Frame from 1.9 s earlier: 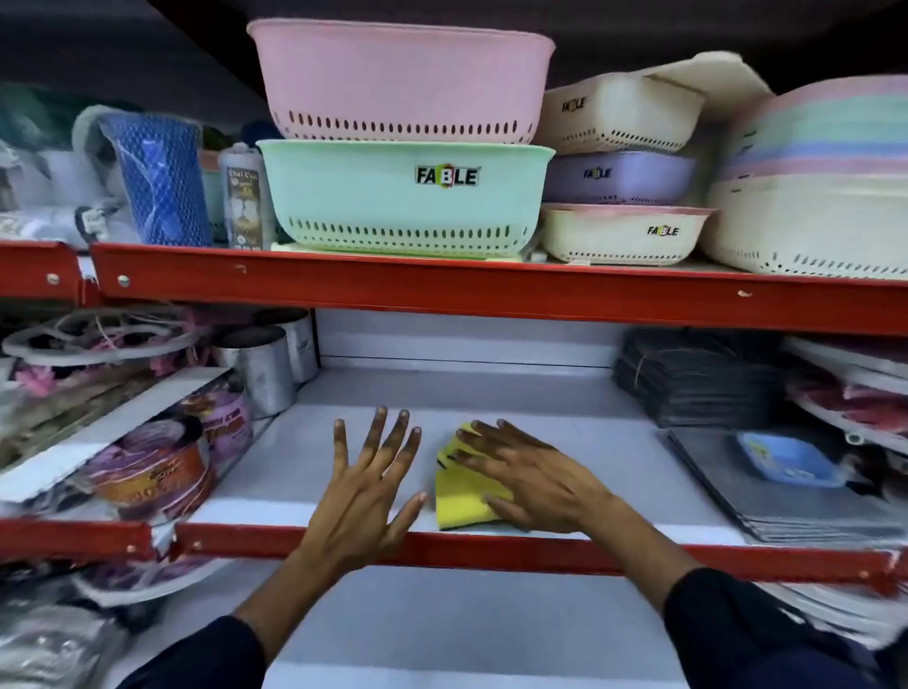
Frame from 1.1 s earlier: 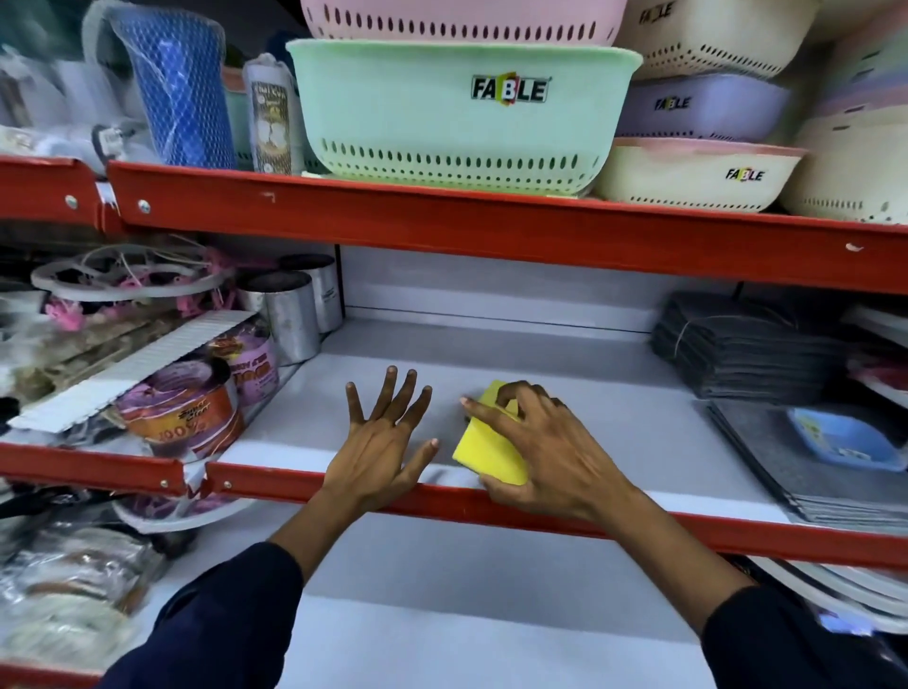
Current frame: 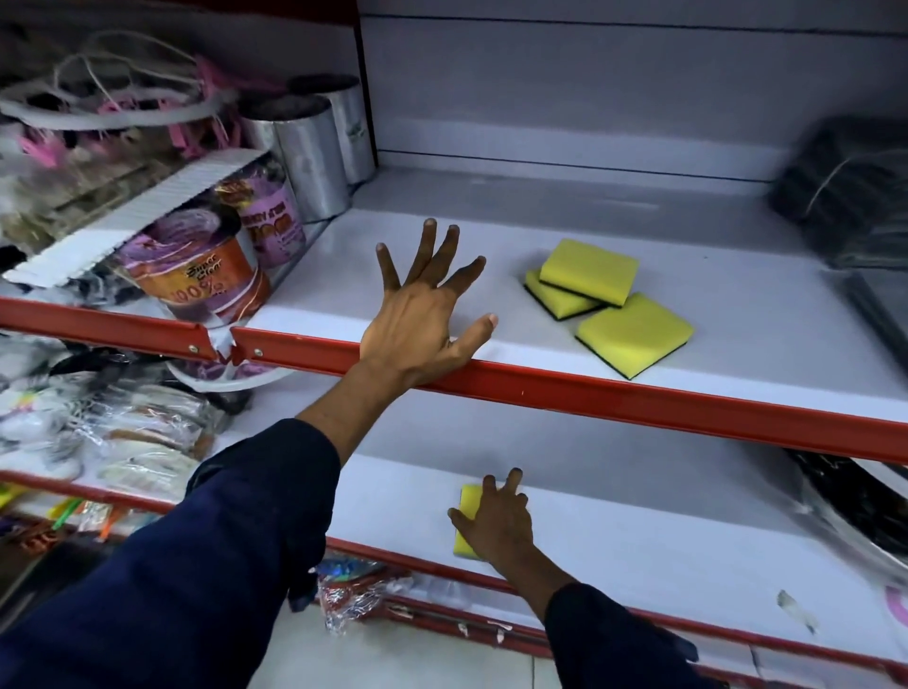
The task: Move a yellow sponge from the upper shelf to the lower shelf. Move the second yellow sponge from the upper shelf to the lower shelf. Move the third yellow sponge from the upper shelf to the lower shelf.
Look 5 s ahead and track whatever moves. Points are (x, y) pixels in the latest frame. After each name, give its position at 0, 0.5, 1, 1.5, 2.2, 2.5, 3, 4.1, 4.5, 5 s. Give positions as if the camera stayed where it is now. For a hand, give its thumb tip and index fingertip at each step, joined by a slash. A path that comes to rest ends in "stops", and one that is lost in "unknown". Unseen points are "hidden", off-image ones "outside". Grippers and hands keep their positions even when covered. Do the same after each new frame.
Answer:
yellow sponge: (587, 271) (587, 271) (587, 271) (581, 252) (566, 475) (558, 501) (542, 540) (553, 540) stops
yellow sponge: (634, 335) (634, 335) (634, 335) (634, 335) (634, 335) (634, 335) (634, 335) (620, 330) (672, 382) (623, 543)
left hand: (490, 312)/(478, 255) (491, 312)/(479, 256) (500, 318)/(469, 242) (497, 314)/(469, 243) (496, 318)/(473, 258) (495, 319)/(479, 273) (494, 319)/(476, 277) (498, 319)/(478, 278) (495, 322)/(478, 281) (495, 322)/(479, 286)
right hand: (450, 511)/(489, 479) (470, 455)/(467, 429) (542, 281)/(564, 226) (557, 271)/(569, 211) (533, 498)/(537, 431) (535, 512)/(553, 477) (519, 513)/(554, 491) (594, 343)/(628, 280) (625, 431)/(645, 331) (612, 585)/(594, 507)

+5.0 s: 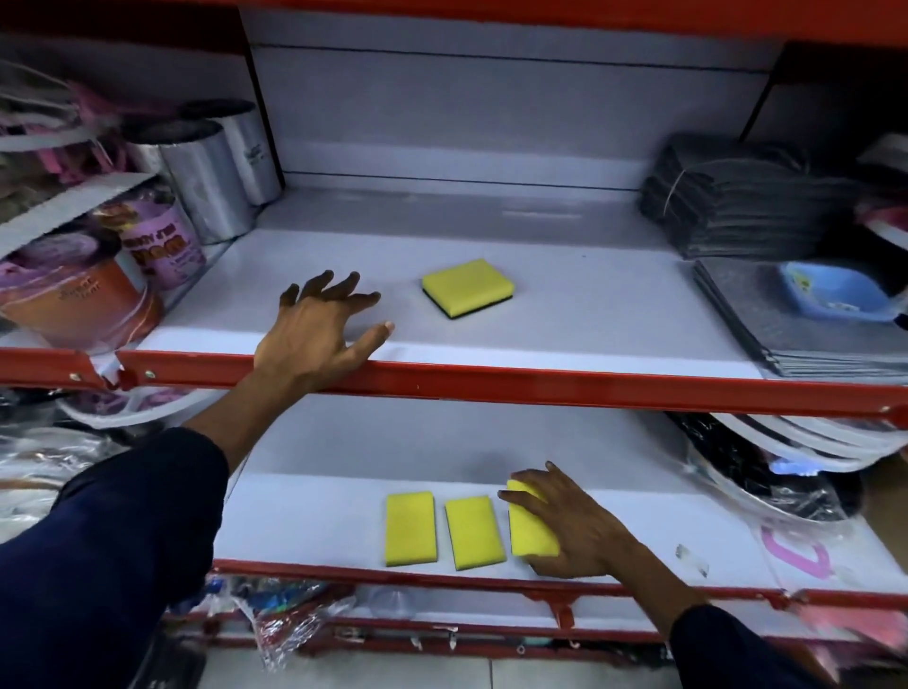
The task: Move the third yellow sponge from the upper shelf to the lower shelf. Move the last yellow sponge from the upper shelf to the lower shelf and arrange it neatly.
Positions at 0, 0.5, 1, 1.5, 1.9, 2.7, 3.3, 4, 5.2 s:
yellow sponge: (532, 519) (513, 527) (519, 520) (519, 520) (519, 520) (519, 520) (519, 520) (529, 523) (540, 545)
yellow sponge: (467, 287) (467, 287) (467, 287) (453, 284) (471, 276) (592, 503) (576, 531) (570, 525) (581, 544)
left hand: (386, 324)/(376, 293) (383, 322)/(373, 293) (389, 330)/(377, 297) (386, 326)/(376, 289) (387, 322)/(379, 287) (480, 357)/(465, 329) (480, 359)/(467, 320) (536, 536)/(521, 510) (541, 558)/(539, 518)
right hand: (525, 559)/(505, 491) (507, 558)/(493, 482) (472, 430)/(449, 373) (427, 302)/(472, 247) (459, 311)/(479, 226) (601, 549)/(572, 473) (585, 566)/(574, 489) (570, 526)/(567, 497) (570, 553)/(566, 522)

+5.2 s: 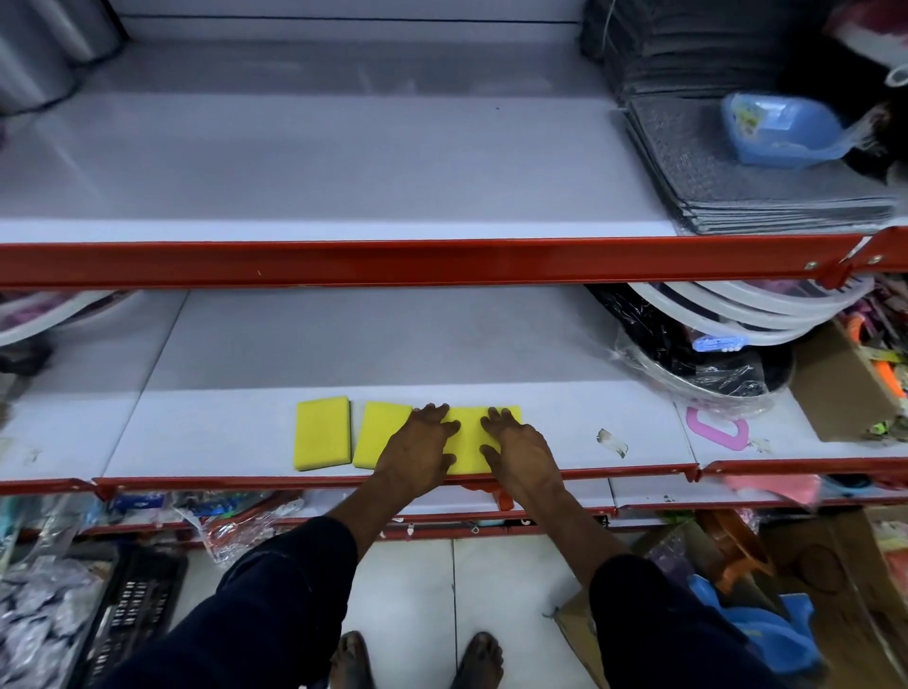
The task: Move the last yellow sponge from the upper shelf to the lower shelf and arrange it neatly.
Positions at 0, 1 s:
yellow sponge: (383, 435) (403, 442)
left hand: (454, 451)/(456, 413) (395, 459)/(401, 412)

